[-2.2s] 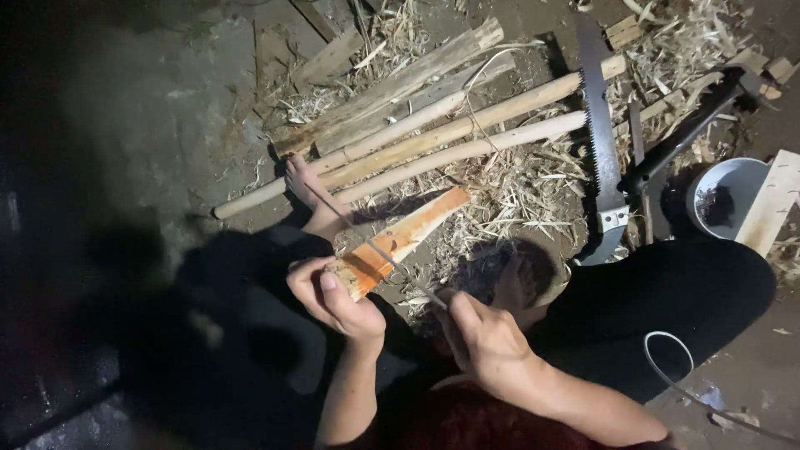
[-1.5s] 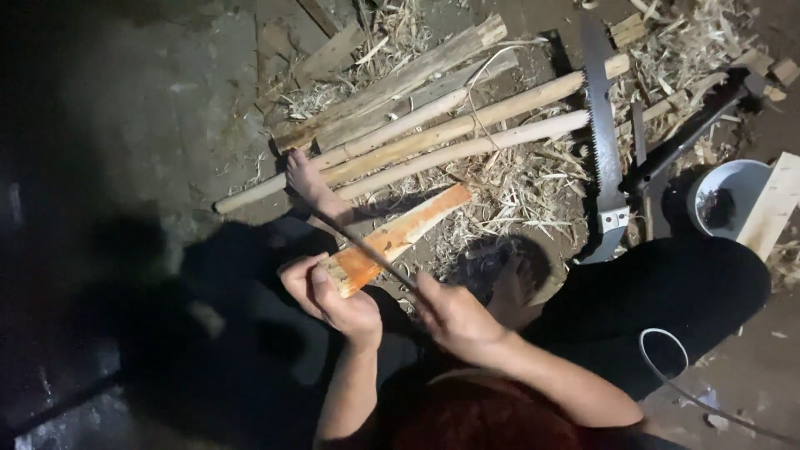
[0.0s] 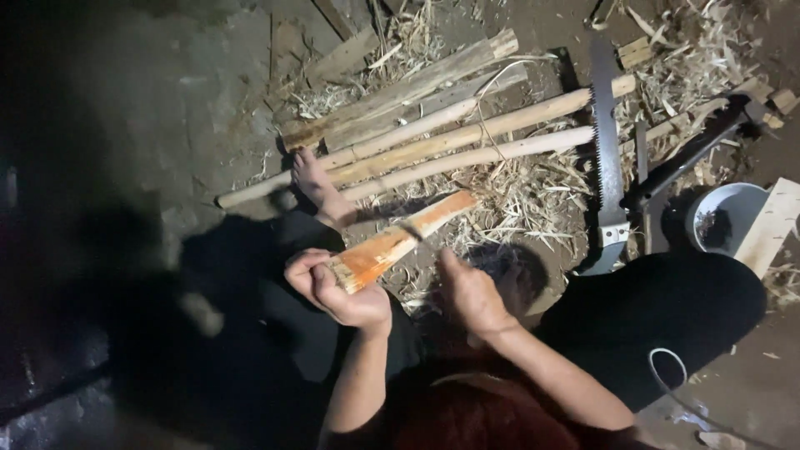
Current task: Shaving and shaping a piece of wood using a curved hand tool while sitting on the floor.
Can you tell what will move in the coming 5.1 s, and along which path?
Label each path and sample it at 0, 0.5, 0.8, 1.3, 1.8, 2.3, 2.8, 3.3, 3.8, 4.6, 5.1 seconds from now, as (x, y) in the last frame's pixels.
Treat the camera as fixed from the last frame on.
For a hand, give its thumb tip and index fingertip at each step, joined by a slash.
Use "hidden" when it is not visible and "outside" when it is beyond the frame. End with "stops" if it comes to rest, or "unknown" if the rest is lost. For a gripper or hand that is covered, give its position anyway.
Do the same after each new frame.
curved sickle with wooden handle: (420, 238) (396, 266) (386, 274) (421, 238) (413, 264) (405, 265) (398, 259) (397, 281) (413, 261) (394, 278) (403, 270)
left hand: (323, 270)/(332, 260) (330, 275)/(339, 268) (324, 277)/(337, 271) (329, 272)/(338, 269) (337, 275)/(350, 271) (336, 280)/(350, 272) (331, 269)/(339, 264) (331, 270)/(334, 266) (333, 287)/(338, 279) (326, 285)/(330, 278) (333, 293)/(338, 280)
right hand: (441, 285)/(441, 264) (433, 315)/(432, 305) (421, 318)/(421, 298) (437, 293)/(444, 274) (436, 310)/(443, 300) (433, 314)/(442, 304) (425, 301)/(434, 297) (430, 308)/(442, 308) (435, 306)/(436, 290) (423, 297)/(414, 253) (431, 288)/(412, 260)

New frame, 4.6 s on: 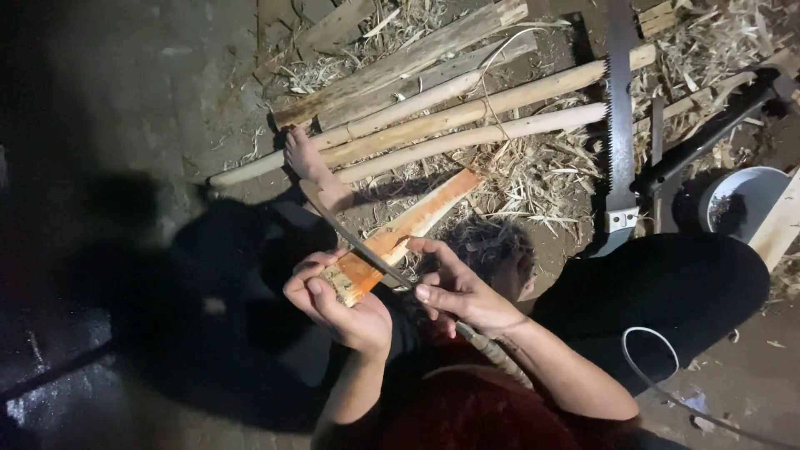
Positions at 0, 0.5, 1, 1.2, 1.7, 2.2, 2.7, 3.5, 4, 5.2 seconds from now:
tapered orange wood piece: (401, 233) (408, 232) (411, 225) (411, 226) (422, 230) (443, 236) (417, 231) (405, 220) (398, 213) (390, 208)
curved sickle with wooden handle: (390, 271) (399, 263) (396, 250) (399, 243) (412, 242) (434, 250) (474, 244) (386, 276) (422, 225) (395, 243)
left hand: (317, 281)/(321, 273) (324, 288)/(330, 274) (337, 280)/(339, 265) (348, 279)/(347, 263) (372, 277)/(374, 267) (421, 301)/(417, 284) (341, 284)/(349, 275) (287, 253)/(309, 260) (282, 245)/(306, 247) (269, 241)/(291, 248)
right hand: (419, 291)/(411, 244) (428, 281)/(409, 252) (420, 283)/(407, 250) (427, 277)/(413, 247) (432, 276)/(424, 248) (459, 290)/(450, 262) (491, 284)/(485, 262) (416, 298)/(422, 309) (437, 250)/(439, 263) (420, 267)/(421, 267)

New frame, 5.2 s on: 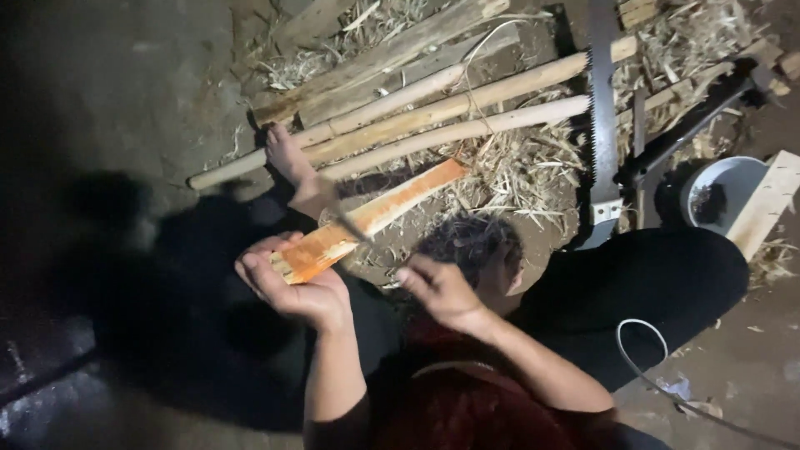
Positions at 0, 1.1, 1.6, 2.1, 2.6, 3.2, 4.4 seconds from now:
tapered orange wood piece: (368, 217) (370, 240) (370, 238) (375, 234) (371, 231) (373, 236) (377, 235)
curved sickle with wooden handle: (378, 251) (438, 213) (433, 218) (399, 260) (398, 256) (435, 233) (417, 244)
left hand: (242, 257)/(267, 263) (268, 258)/(307, 264) (249, 254)/(285, 257) (282, 244)/(285, 250) (288, 240)/(288, 249) (305, 255)/(300, 256) (301, 263)/(297, 269)
right hand: (403, 275)/(404, 274) (447, 227)/(451, 238) (442, 229)/(441, 247) (415, 279)/(419, 293) (420, 281)/(426, 295) (453, 239)/(448, 268) (436, 256)/(433, 269)

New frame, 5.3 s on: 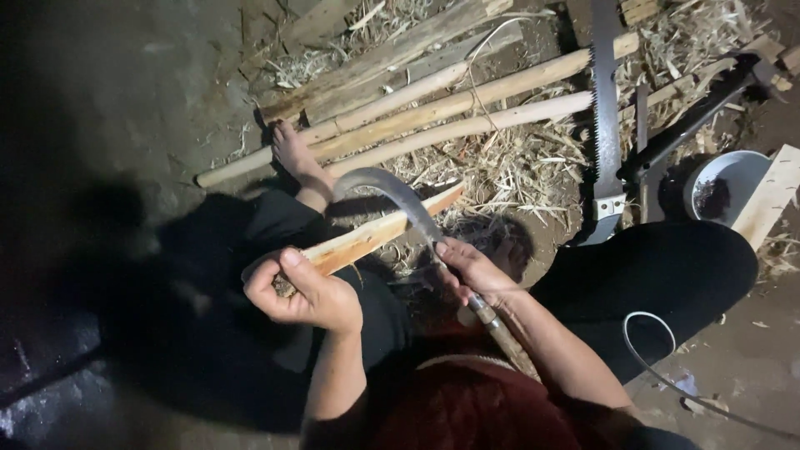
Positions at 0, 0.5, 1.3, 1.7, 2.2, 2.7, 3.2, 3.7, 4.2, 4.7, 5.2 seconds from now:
curved sickle with wooden handle: (426, 226) (421, 238) (411, 243) (404, 254) (410, 242) (418, 236) (412, 238) (418, 226) (421, 221) (427, 221) (420, 227)
left hand: (286, 248)/(280, 262) (285, 247)/(280, 259) (289, 268)/(289, 273) (288, 273)/(287, 276) (287, 272)/(289, 277) (296, 269)/(298, 270) (290, 272)/(292, 277) (268, 245)/(268, 260) (263, 242)/(265, 254) (267, 252)/(272, 261) (271, 262)/(275, 268)
right hand: (436, 247)/(436, 260) (436, 252)/(434, 262) (433, 262)/(432, 278) (425, 268)/(425, 285) (428, 261)/(429, 277) (430, 257)/(431, 273) (431, 256)/(432, 272) (434, 248)/(435, 263) (438, 242)/(437, 257) (438, 241)/(434, 250) (437, 250)/(434, 260)

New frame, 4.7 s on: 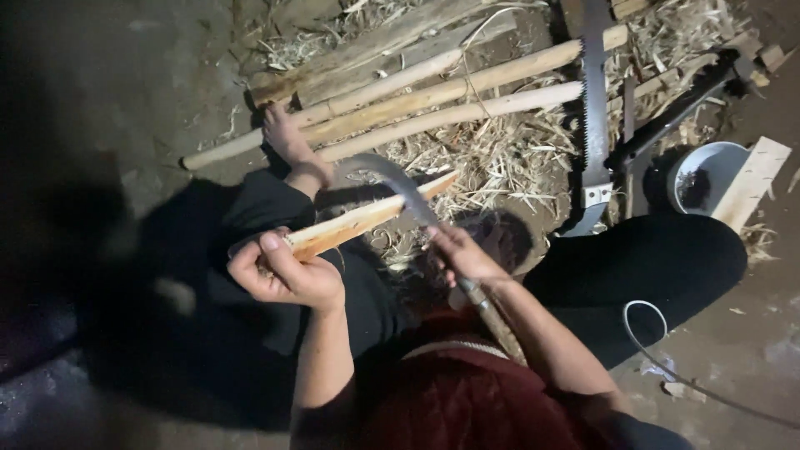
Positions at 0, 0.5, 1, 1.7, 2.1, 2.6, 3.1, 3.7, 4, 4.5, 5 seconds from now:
tapered orange wood piece: (364, 217) (362, 222) (361, 219) (365, 221) (362, 225) (363, 219) (361, 220) (361, 223) stops
curved sickle with wooden handle: (421, 211) (415, 217) (425, 216) (438, 211) (435, 215) (421, 220) (447, 208) (444, 213) (438, 216) (436, 219) (417, 228)
left hand: (265, 235)/(268, 245) (269, 245)/(272, 252) (267, 241)/(272, 249) (267, 241)/(270, 252) (266, 247)/(270, 257) (265, 247)/(267, 258) (258, 241)/(262, 255) (257, 252)/(258, 261) (258, 257)/(255, 271) (257, 261)/(257, 271) (250, 267)/(254, 274)
right hand: (432, 231)/(427, 240) (431, 240)/(428, 250) (432, 240)/(432, 247) (441, 235)/(438, 244) (439, 234)/(438, 245) (432, 241)/(427, 244) (439, 229)/(447, 243) (437, 236)/(448, 242) (443, 237)/(442, 240) (438, 237)/(439, 248) (426, 247)/(429, 256)

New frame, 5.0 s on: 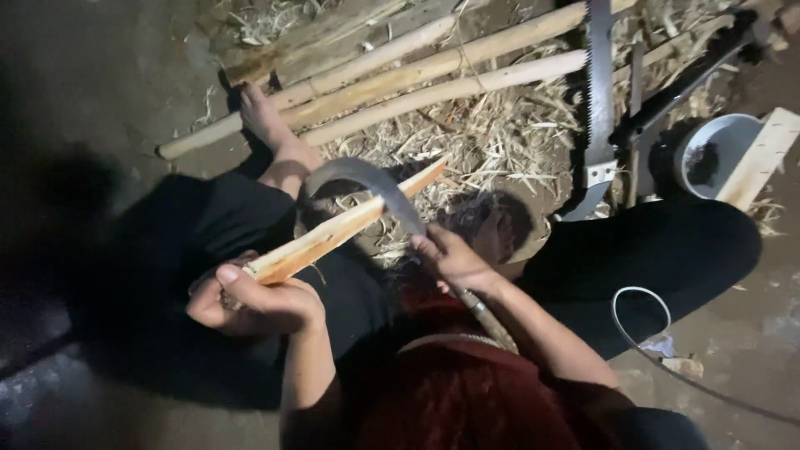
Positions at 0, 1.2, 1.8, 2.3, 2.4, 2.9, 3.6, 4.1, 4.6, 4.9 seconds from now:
curved sickle with wooden handle: (408, 217) (419, 209) (388, 237) (390, 232) (417, 209) (430, 200) (444, 203) (447, 204) (443, 197) (423, 204)
left hand: (220, 276)/(226, 281) (225, 278)/(228, 281) (223, 279)/(223, 282) (223, 281)/(226, 284) (220, 284)/(225, 287) (218, 279)/(226, 282) (224, 282)/(227, 282) (230, 260)/(237, 266) (230, 270)/(239, 278) (223, 263)/(236, 267)
right hand: (417, 238)/(422, 247) (424, 233)/(425, 246) (399, 257)/(400, 261) (405, 255)/(405, 255) (419, 234)/(424, 234) (424, 224)/(435, 231) (433, 220)/(451, 218) (447, 220)/(450, 225) (446, 211)/(442, 224) (432, 220)/(428, 232)

